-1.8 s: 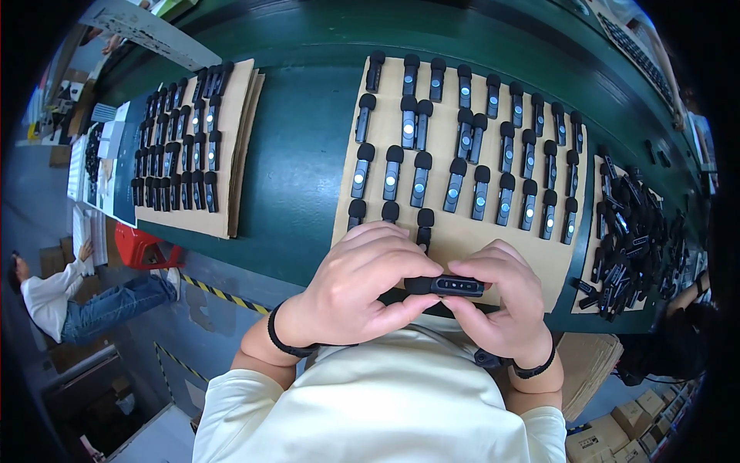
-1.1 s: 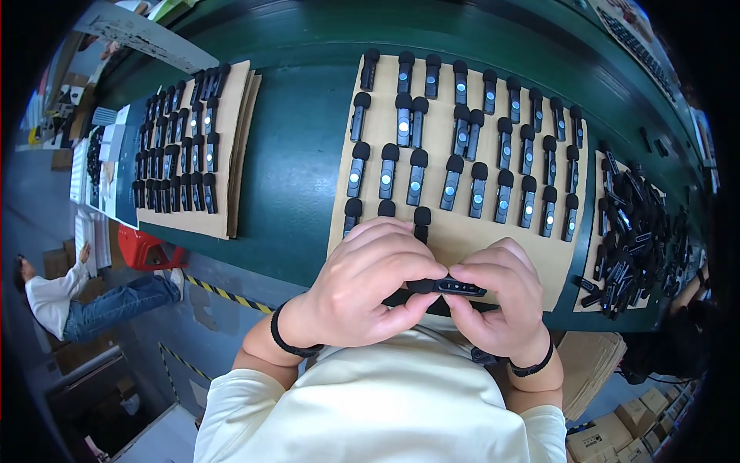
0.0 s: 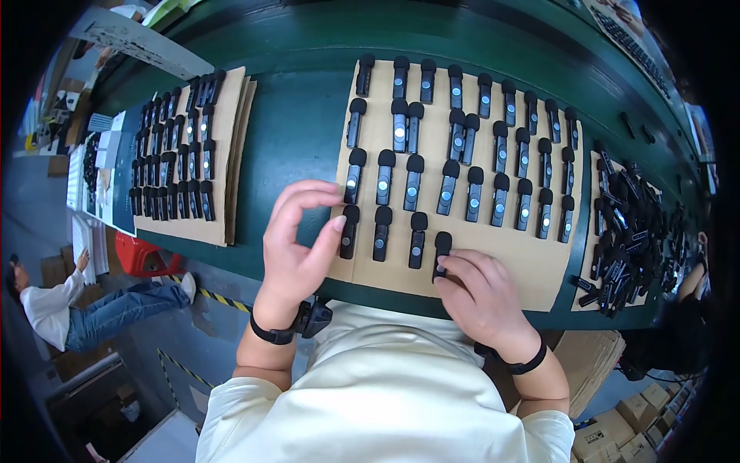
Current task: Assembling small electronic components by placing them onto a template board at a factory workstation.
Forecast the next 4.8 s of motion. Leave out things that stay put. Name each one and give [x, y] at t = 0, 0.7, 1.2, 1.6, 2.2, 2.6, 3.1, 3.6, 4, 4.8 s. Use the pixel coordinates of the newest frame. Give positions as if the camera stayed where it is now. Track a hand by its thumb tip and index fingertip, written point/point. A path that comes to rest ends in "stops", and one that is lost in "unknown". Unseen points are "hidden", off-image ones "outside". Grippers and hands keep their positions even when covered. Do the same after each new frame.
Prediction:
small black clip-on microphone: [442, 256] [453, 232] stops
small black clip-on microphone: [628, 125] [628, 125] [628, 125] [610, 96] [575, 259] [492, 301] [485, 307] [475, 288] [473, 291] [492, 280]
left hand: [341, 224]/[339, 204] [341, 188]/[332, 153] [353, 182]/[335, 134] [349, 179]/[332, 132] [370, 247]/[361, 179] [449, 307]/[468, 265] [462, 304]/[468, 274] [455, 297]/[461, 263] [456, 298]/[465, 267] [441, 284]/[451, 252]
right hand: [451, 287]/[446, 279] [505, 265]/[506, 247] [609, 130]/[615, 116] [604, 115]/[609, 109] [541, 272]/[554, 247] [476, 301]/[490, 267] [466, 319]/[487, 280] [466, 300]/[488, 265] [466, 298]/[488, 271] [478, 290]/[496, 276]

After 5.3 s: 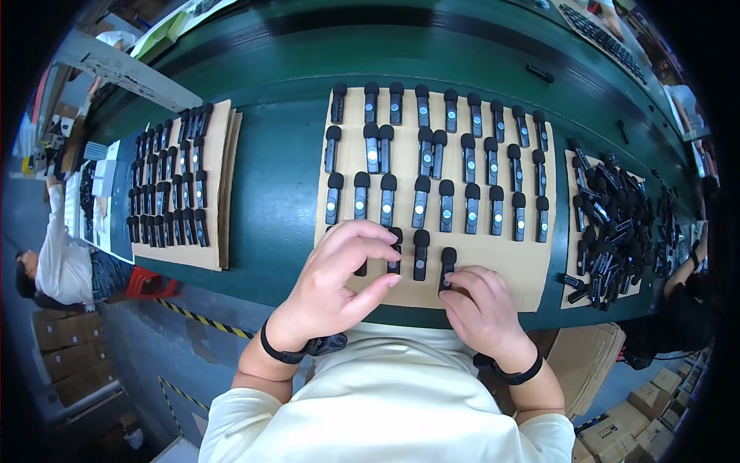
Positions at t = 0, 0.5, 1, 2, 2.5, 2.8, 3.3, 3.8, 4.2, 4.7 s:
small black clip-on microphone: [446, 271] [451, 253] stops
small black clip-on microphone: [539, 73] [539, 73] [539, 73] [502, 274] [484, 300] [484, 296] [463, 300] [499, 276] [473, 265] [471, 255]
left hand: [391, 279]/[391, 257] [392, 273]/[394, 253] [385, 267]/[386, 252] [458, 299]/[465, 249] [460, 305]/[469, 281] [463, 303]/[471, 279] [456, 299]/[464, 277] [429, 286]/[439, 262] [399, 275]/[403, 257] [391, 268]/[398, 252]
right hand: [453, 302]/[448, 295] [530, 260]/[532, 243] [547, 82]/[545, 69] [510, 293]/[520, 267] [488, 303]/[495, 273] [475, 296]/[487, 261] [470, 277]/[479, 248] [490, 290]/[501, 267] [477, 297]/[475, 285] [490, 286]/[491, 270]

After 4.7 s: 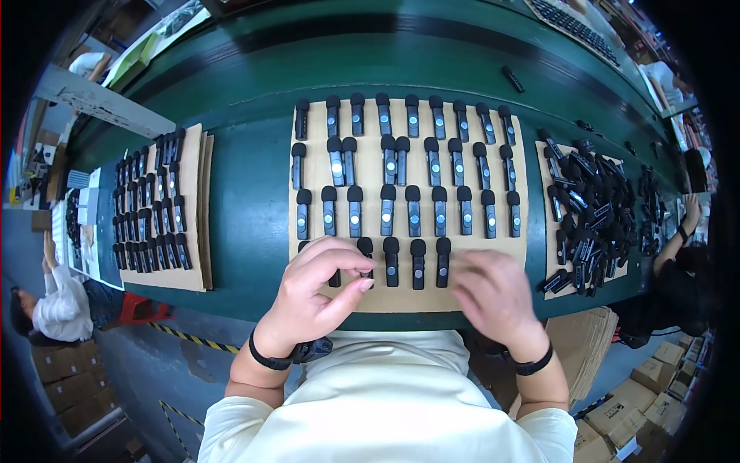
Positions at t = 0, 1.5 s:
small black clip-on microphone: [512, 79] [483, 251]
left hand: [362, 281]/[367, 266] [396, 280]/[400, 259]
right hand: [467, 288]/[465, 273] [496, 272]/[509, 255]

